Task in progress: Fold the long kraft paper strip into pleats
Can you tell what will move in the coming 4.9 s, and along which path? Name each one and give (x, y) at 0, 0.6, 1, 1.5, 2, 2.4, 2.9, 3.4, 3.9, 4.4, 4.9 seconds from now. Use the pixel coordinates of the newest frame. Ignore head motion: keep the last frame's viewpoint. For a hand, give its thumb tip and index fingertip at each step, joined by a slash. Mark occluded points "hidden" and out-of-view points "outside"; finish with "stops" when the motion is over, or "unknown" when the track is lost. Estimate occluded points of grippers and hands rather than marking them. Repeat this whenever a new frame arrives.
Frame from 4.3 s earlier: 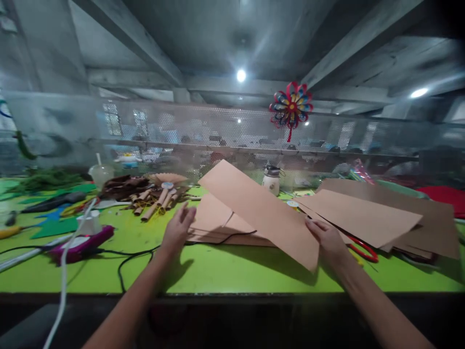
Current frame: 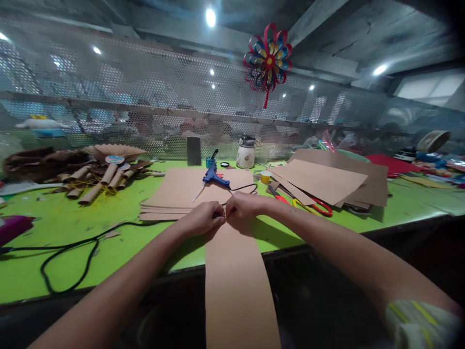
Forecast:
long kraft paper strip: (237, 280) (236, 282) (237, 283) (238, 285) (237, 287) (238, 290) (239, 287) (235, 275) (236, 272) (239, 283) (238, 285)
right hand: (231, 218)/(225, 220) (232, 221)/(231, 220) (234, 221)/(233, 220) (235, 221)/(234, 220) (237, 220)/(236, 221) (240, 220)/(239, 221) (243, 220)/(241, 221) (232, 221)/(229, 223) (234, 221)/(235, 223) (245, 220)/(245, 222) (237, 220)/(238, 223)

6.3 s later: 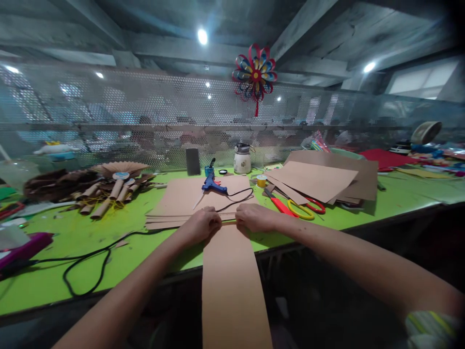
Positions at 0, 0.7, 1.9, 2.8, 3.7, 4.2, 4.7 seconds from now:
long kraft paper strip: (232, 284) (234, 286) (231, 259) (237, 269) (239, 269) (234, 264) (232, 266)
left hand: (219, 223)/(222, 226) (226, 213)/(225, 225) (229, 225)/(227, 234) (231, 217)/(226, 231) (226, 226)/(230, 225) (223, 217)/(231, 229) (225, 221)/(224, 235)

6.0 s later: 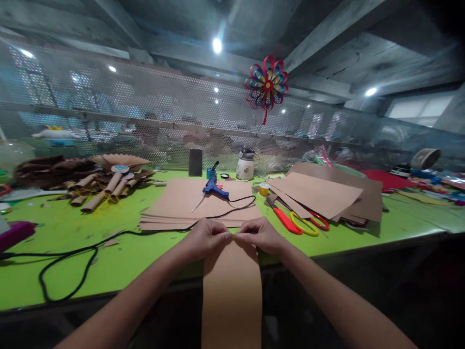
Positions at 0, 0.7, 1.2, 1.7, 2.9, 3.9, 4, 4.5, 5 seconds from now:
left hand: (232, 235)/(224, 247) (231, 239)/(224, 250) (233, 238)/(221, 248) (227, 233)/(215, 246) (229, 237)/(219, 244) (220, 233)/(213, 242) (222, 234)/(215, 243) (231, 239)/(222, 248) (227, 239)/(218, 248)
right hand: (236, 238)/(237, 240) (237, 237)/(238, 242) (236, 237)/(240, 242) (244, 227)/(246, 237) (240, 233)/(245, 243) (243, 227)/(248, 235) (241, 229)/(245, 236) (236, 239)/(240, 244) (236, 238)/(240, 245)

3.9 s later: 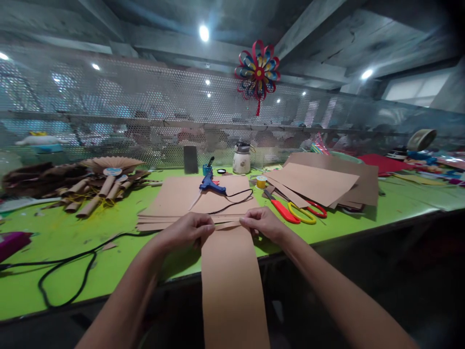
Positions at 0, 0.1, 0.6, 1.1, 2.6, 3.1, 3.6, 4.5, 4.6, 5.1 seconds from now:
long kraft paper strip: (232, 286) (234, 289) (231, 292) (235, 293) (229, 289) (232, 293) (232, 276) (231, 274) (231, 274) (224, 264)
left hand: (217, 229)/(211, 238) (219, 230)/(213, 239) (228, 234)/(221, 243) (225, 234)/(217, 243) (231, 235)/(223, 243) (228, 234)/(219, 242) (223, 227)/(215, 237) (214, 219)/(210, 224) (214, 219)/(210, 223) (226, 227)/(222, 235)
right hand: (239, 221)/(246, 228) (237, 224)/(243, 229) (234, 233)/(239, 237) (233, 232)/(239, 238) (232, 233)/(242, 241) (234, 230)/(241, 238) (237, 221)/(243, 228) (247, 206)/(239, 214) (246, 206)/(239, 213) (231, 224)/(235, 228)

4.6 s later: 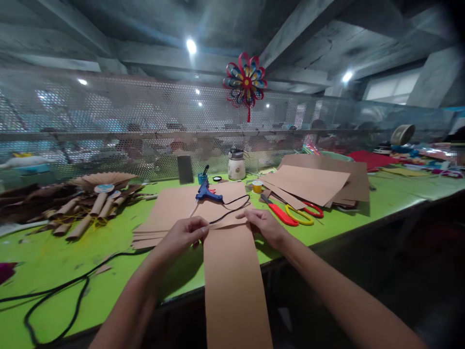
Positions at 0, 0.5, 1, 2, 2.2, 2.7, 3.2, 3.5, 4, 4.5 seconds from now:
long kraft paper strip: (235, 286) (226, 277) (233, 295) (259, 305) (245, 302) (235, 298) (239, 305) (239, 307) (241, 313) (241, 313)
left hand: (213, 230)/(209, 235) (226, 237)/(222, 245) (215, 240)/(218, 241) (210, 216)/(220, 225) (222, 231)/(222, 232) (222, 237)/(221, 240) (225, 240)/(223, 243) (226, 240)/(223, 242) (225, 241)/(224, 242) (220, 241)/(219, 244)
right hand: (244, 214)/(238, 221) (231, 233)/(235, 237) (225, 242)/(215, 236) (230, 227)/(233, 228) (216, 233)/(219, 234) (232, 236)/(235, 237) (231, 241)/(230, 240) (231, 240)/(231, 239) (237, 238)/(236, 239) (235, 240)/(237, 239)

